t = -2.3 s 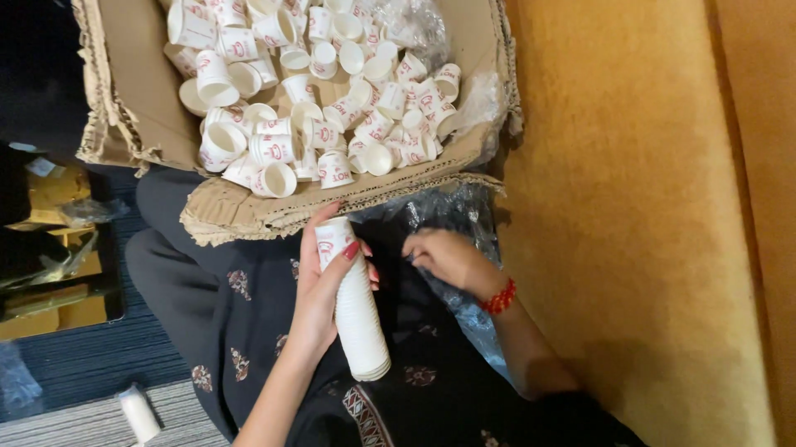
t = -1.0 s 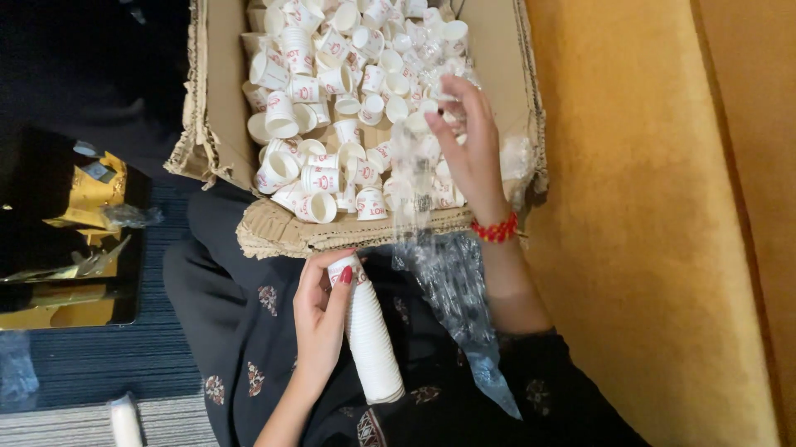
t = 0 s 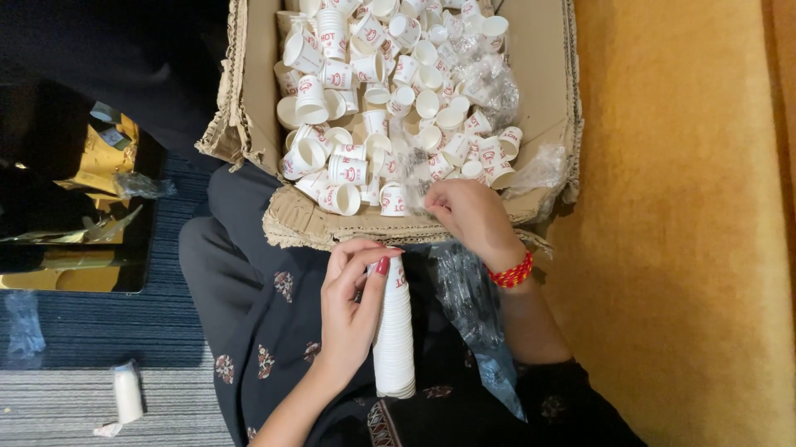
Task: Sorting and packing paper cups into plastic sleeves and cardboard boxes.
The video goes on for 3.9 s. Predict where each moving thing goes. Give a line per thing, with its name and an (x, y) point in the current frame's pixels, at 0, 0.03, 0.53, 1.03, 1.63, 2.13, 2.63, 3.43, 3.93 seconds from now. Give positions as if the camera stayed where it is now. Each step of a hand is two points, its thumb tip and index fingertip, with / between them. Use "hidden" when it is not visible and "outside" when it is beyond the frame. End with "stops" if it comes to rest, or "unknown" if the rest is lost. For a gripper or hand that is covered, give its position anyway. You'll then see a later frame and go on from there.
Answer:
tall stack of paper cups: (393, 325) (393, 325) (397, 328) (396, 328) (397, 331) (399, 341) (397, 335) (398, 314) (380, 300)
clear plastic sleeve: (410, 168) (411, 168) (402, 136) (412, 136) (313, 168) (296, 201) (427, 253) (398, 170) (401, 175)
left hand: (382, 265)/(396, 254) (383, 266)/(396, 254) (390, 268)/(394, 261) (385, 267)/(392, 259) (376, 263)/(348, 245) (398, 266)/(386, 263) (366, 268)/(365, 263) (374, 287)/(372, 286) (357, 271)/(352, 274)
right hand: (430, 207)/(430, 200) (430, 204)/(430, 197) (429, 176)/(428, 160) (439, 162)/(438, 138) (384, 211)/(397, 214) (368, 230)/(398, 230) (401, 248)/(414, 242) (416, 261)/(412, 259) (402, 253)/(397, 246)

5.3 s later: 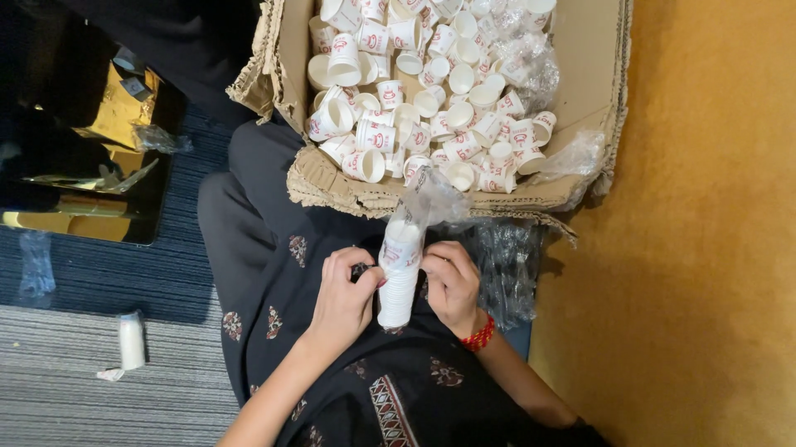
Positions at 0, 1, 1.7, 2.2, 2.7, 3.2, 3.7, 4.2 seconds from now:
tall stack of paper cups: (398, 276) (403, 277) (413, 193) (413, 172) (419, 158) (416, 150) (396, 154) (402, 104)
clear plastic sleeve: (417, 217) (414, 238) (418, 130) (406, 134) (398, 126) (412, 122) (399, 134) (403, 119)
left hand: (374, 285)/(381, 273) (374, 299)/(386, 288) (394, 135)/(387, 140) (394, 137)/(386, 138) (406, 142)/(399, 141) (394, 143)/(390, 144) (370, 142)/(373, 152) (372, 106)/(372, 126)
right hand: (426, 261)/(425, 259) (432, 285)/(426, 279) (443, 142)/(441, 145) (440, 141)/(430, 136) (443, 192)/(431, 138) (417, 195)/(424, 122) (418, 159)/(419, 143) (439, 106)/(438, 130)

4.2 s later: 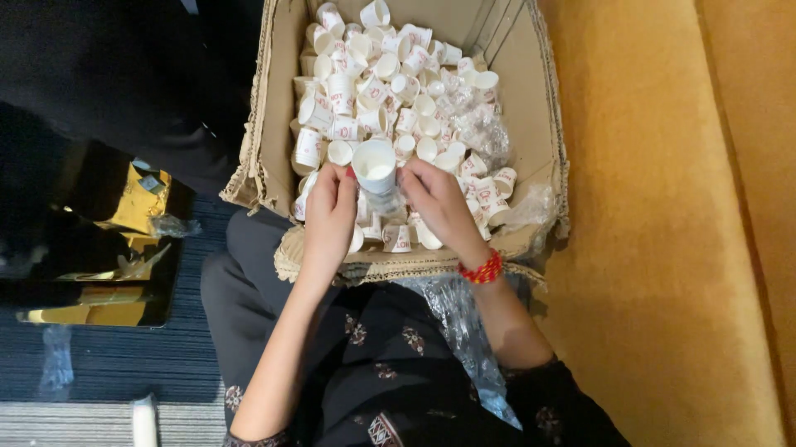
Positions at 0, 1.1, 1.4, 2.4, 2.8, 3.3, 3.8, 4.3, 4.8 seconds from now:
tall stack of paper cups: (377, 178) (400, 201) (401, 190) (431, 171) (420, 180) (367, 204) (308, 296) (153, 361) outside
clear plastic sleeve: (379, 190) (402, 210) (401, 198) (430, 177) (420, 184) (367, 204) (308, 296) (153, 361) outside
left hand: (352, 182)/(354, 198) (427, 234)/(390, 157) (422, 215)/(406, 168) (447, 217)/(403, 148) (437, 208)/(386, 159) (386, 209)/(343, 193) (244, 327)/(202, 306) (179, 382)/(132, 373) outside
right hand: (408, 177)/(412, 196) (435, 163)/(435, 185) (421, 212)/(429, 181) (443, 167)/(448, 161) (442, 190)/(455, 172) (387, 224)/(399, 178) (355, 305)/(338, 265) (315, 350)/(281, 293) (391, 271)/(370, 229)

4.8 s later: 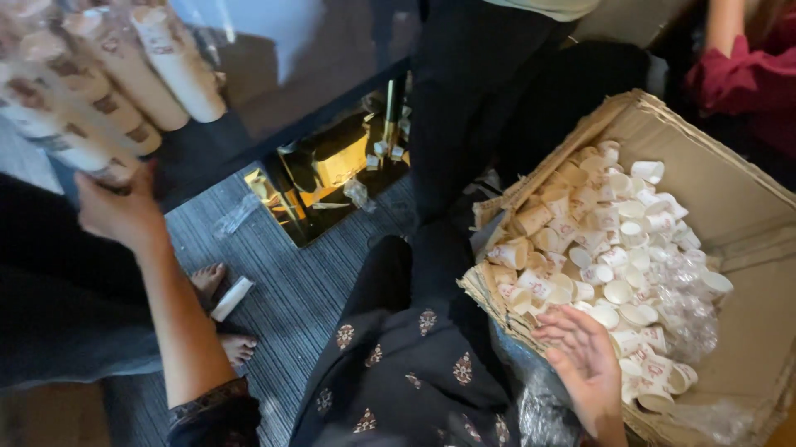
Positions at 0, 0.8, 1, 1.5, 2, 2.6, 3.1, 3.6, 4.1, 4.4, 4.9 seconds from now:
white paper cup with red print: hidden hidden hidden hidden hidden hidden hidden (547, 332) (483, 335) (516, 356) (643, 349)
left hand: (152, 179)/(96, 171) (529, 304)/(547, 289) (554, 293)/(561, 273) (554, 308)/(572, 281) (551, 302)/(566, 274) (552, 283)/(568, 259) (586, 289)/(591, 258) (541, 293)/(539, 288) (554, 297)/(559, 269) (558, 288)/(593, 257) (597, 289)/(597, 260)
right hand: (547, 351)/(560, 306) (590, 281)/(602, 255) (565, 295)/(576, 261) (564, 264)/(560, 252) (548, 266)/(560, 239) (616, 309)/(608, 290) (653, 363)/(651, 338) (546, 325)/(573, 306) (464, 351)/(467, 334) (499, 364)/(506, 342) (612, 345)/(639, 324)

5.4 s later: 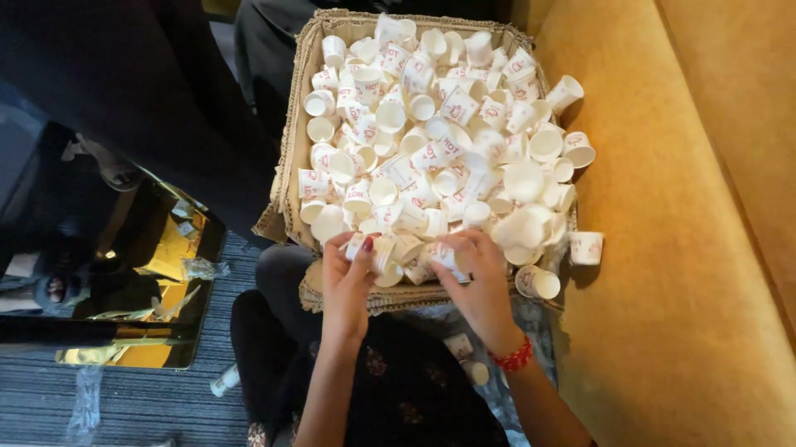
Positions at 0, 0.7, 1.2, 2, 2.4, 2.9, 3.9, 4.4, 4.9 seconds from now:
short stack of paper cups: (371, 252) (384, 295) (389, 282) (394, 279) (393, 282) (388, 279) (387, 278) (413, 276) (423, 280)
white paper cup with red print: hidden hidden hidden hidden hidden (393, 227) (404, 239) hidden hidden
white paper cup with red print: hidden hidden hidden hidden hidden hidden hidden (508, 221) (441, 277)
left hand: (365, 246)/(359, 236) (410, 308)/(397, 277) (406, 288)/(385, 261) (407, 293)/(386, 247) (403, 298)/(387, 248) (402, 290)/(382, 257) (401, 291)/(358, 250) (435, 283)/(405, 258) (428, 300)/(420, 255)
right hand: (435, 266)/(442, 238) (400, 288)/(384, 244) (432, 278)/(434, 241) (414, 269)/(428, 238) (400, 285)/(407, 281) (399, 258)/(396, 233) (423, 249)/(422, 229) (520, 220)/(513, 194) (434, 276)/(434, 216)

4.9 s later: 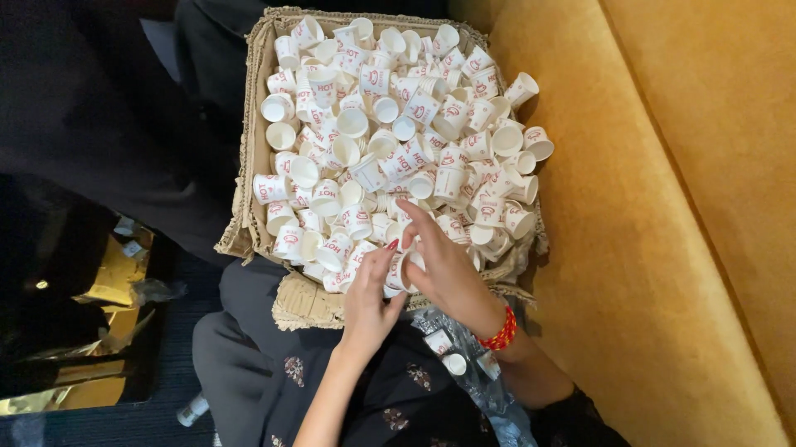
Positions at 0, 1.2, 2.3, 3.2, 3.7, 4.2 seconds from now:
white paper cup with red print: hidden hidden hidden (420, 263) (404, 245) (407, 268)
right hand: (407, 264)/(402, 205) (417, 269)/(419, 236) (409, 269)/(392, 239) (411, 280)/(408, 240) (393, 255)/(407, 248) (427, 267)/(422, 245)

